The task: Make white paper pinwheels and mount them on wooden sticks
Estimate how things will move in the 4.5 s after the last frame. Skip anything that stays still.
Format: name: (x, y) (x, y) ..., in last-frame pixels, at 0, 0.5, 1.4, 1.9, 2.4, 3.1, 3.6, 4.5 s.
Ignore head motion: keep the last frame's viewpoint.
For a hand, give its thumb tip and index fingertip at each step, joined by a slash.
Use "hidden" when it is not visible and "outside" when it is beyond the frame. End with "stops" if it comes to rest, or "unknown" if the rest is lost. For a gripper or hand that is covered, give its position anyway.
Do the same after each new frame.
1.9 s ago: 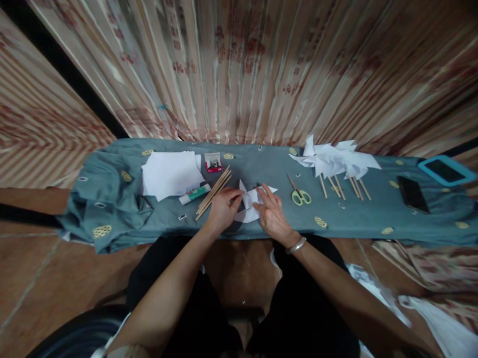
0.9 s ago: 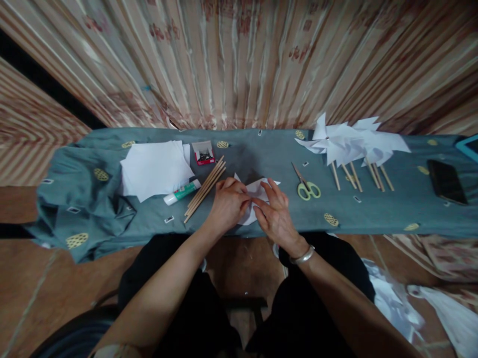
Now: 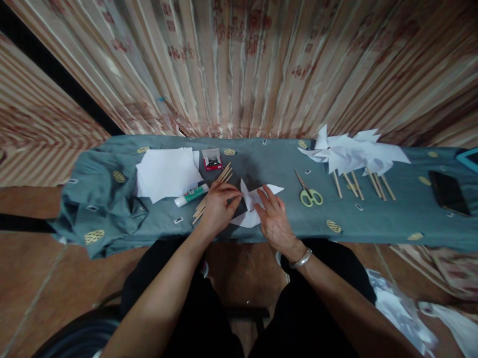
white paper pinwheel: (252, 206) (254, 205) (259, 199) (262, 195) (265, 188) (269, 197) (267, 193) (254, 180)
left hand: (240, 196)/(245, 198) (240, 208)/(245, 205) (262, 213)/(256, 184) (264, 212)/(262, 193) (263, 204)/(258, 185) (266, 211)/(261, 190) (268, 200)/(258, 186) (253, 184)/(241, 173)
right hand: (261, 212)/(251, 208) (267, 212)/(254, 207) (272, 208)/(259, 199) (274, 202)/(263, 194) (291, 186)/(286, 178) (276, 201)/(279, 179) (274, 197)/(287, 174) (269, 200)/(286, 175)

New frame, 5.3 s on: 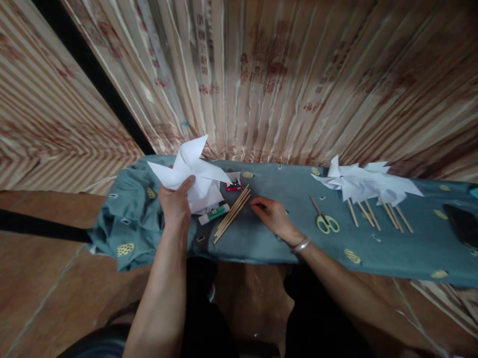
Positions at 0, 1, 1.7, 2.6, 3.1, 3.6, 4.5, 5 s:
white paper pinwheel: (191, 171) (195, 171) (196, 171) (198, 172) (199, 171) (208, 172) (269, 187) (271, 188)
left hand: (197, 174)/(179, 165) (196, 173)/(179, 162) (197, 172)/(179, 161) (200, 173)/(185, 163) (201, 172)/(184, 162) (209, 174)/(193, 163) (269, 189)/(256, 178) (271, 191)/(260, 184)
right hand: (253, 206)/(247, 206) (231, 182)/(227, 181) (229, 185)/(225, 179) (230, 184)/(225, 180) (233, 183)/(226, 175) (250, 196)/(249, 199) (286, 227)/(281, 225) (284, 226)/(278, 228)

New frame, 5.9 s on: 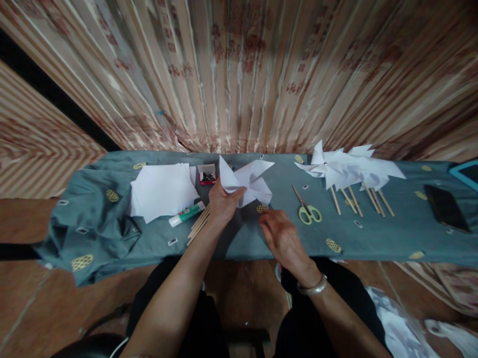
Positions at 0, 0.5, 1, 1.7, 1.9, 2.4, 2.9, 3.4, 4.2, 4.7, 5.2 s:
white paper pinwheel: (246, 184) (258, 191) (259, 194) (259, 195) (259, 196) (258, 196) (258, 196) (259, 197) (258, 199) stops
left hand: (244, 188)/(236, 180) (256, 196)/(248, 178) (258, 199)/(250, 179) unknown
right hand: (263, 222)/(257, 225) (267, 206)/(266, 207) (265, 204)/(263, 205) (264, 204)/(261, 206) (264, 205)/(262, 205) (263, 204)/(262, 205) (263, 203)/(263, 205) (263, 204)/(278, 185) (263, 206)/(278, 184) (265, 209)/(263, 207) (264, 210)/(261, 209)

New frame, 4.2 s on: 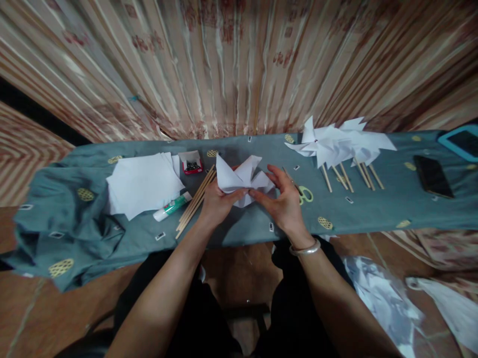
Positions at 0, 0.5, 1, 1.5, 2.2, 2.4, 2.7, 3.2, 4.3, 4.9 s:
metal thumbtack: (249, 190) (249, 189) (249, 191) (249, 191) (251, 195) (252, 196) (252, 196) (252, 197) (252, 199) (249, 199)
left hand: (249, 189)/(241, 171) (250, 190)/(243, 172) (248, 190)/(242, 174) (246, 190)/(241, 174) (251, 194)/(243, 175) (251, 195)/(244, 175) (251, 197)/(245, 175) (250, 198)/(244, 178) (251, 202)/(246, 180) (248, 199)/(241, 179)
right hand: (251, 191)/(266, 166) (253, 194)/(251, 192) (252, 195)/(249, 194) (253, 195)/(250, 194) (254, 201)/(252, 201) (255, 201)/(252, 201) (254, 202)/(252, 202) (254, 203)/(253, 203) (251, 203)/(253, 204) (250, 201)/(255, 187)

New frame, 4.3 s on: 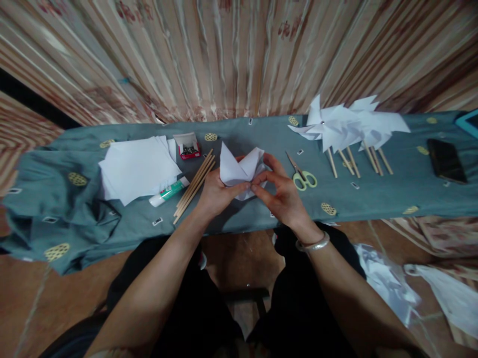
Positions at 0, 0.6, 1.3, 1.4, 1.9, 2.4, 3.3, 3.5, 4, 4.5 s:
left hand: (251, 185)/(245, 162) (247, 182)/(240, 162) (250, 182)/(243, 175) (250, 182)/(243, 176) (250, 183)/(241, 179) (249, 181)/(239, 178) (248, 182)/(237, 180) (248, 182)/(236, 181) (245, 181)/(234, 182) (242, 180)/(235, 179)
right hand: (251, 186)/(252, 188) (250, 185)/(255, 170) (264, 175)/(256, 176) (258, 181)/(255, 177) (248, 183)/(250, 177) (247, 182)/(249, 179) (246, 182)/(247, 178) (246, 182)/(247, 177) (245, 183)/(247, 178) (244, 184)/(244, 179)

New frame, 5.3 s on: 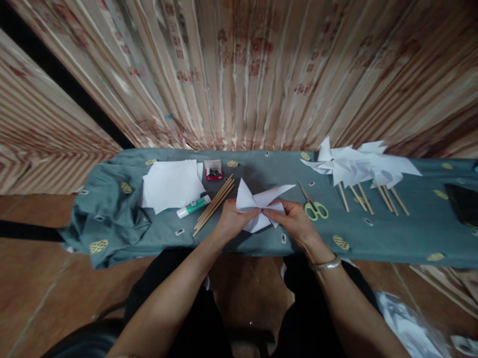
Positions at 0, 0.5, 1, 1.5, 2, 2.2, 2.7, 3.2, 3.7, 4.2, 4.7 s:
white paper pinwheel: (261, 207) (260, 213) (265, 212) (271, 193) (259, 211) (252, 218) (243, 219) (255, 216) (294, 224) (313, 226) (321, 232)
wooden stick: hidden hidden hidden hidden hidden hidden (221, 188) (237, 183) (266, 205) (276, 210) (277, 213)
left hand: (261, 211)/(256, 211) (262, 216)/(258, 216) (259, 228)/(255, 211) (232, 240)/(232, 225) (207, 211)/(209, 206) (220, 200)/(224, 196) (223, 187)/(225, 188) (237, 185)/(241, 183) (271, 208)/(273, 207) (284, 211)/(284, 209) (278, 214)/(283, 214)
right hand: (262, 211)/(264, 209) (262, 218)/(262, 213) (266, 216)/(266, 209) (276, 198)/(272, 197) (267, 212)/(258, 205) (263, 217)/(253, 211) (254, 217)/(243, 212) (265, 215)/(254, 209) (297, 218)/(289, 213) (309, 221)/(307, 214) (316, 228)/(317, 215)

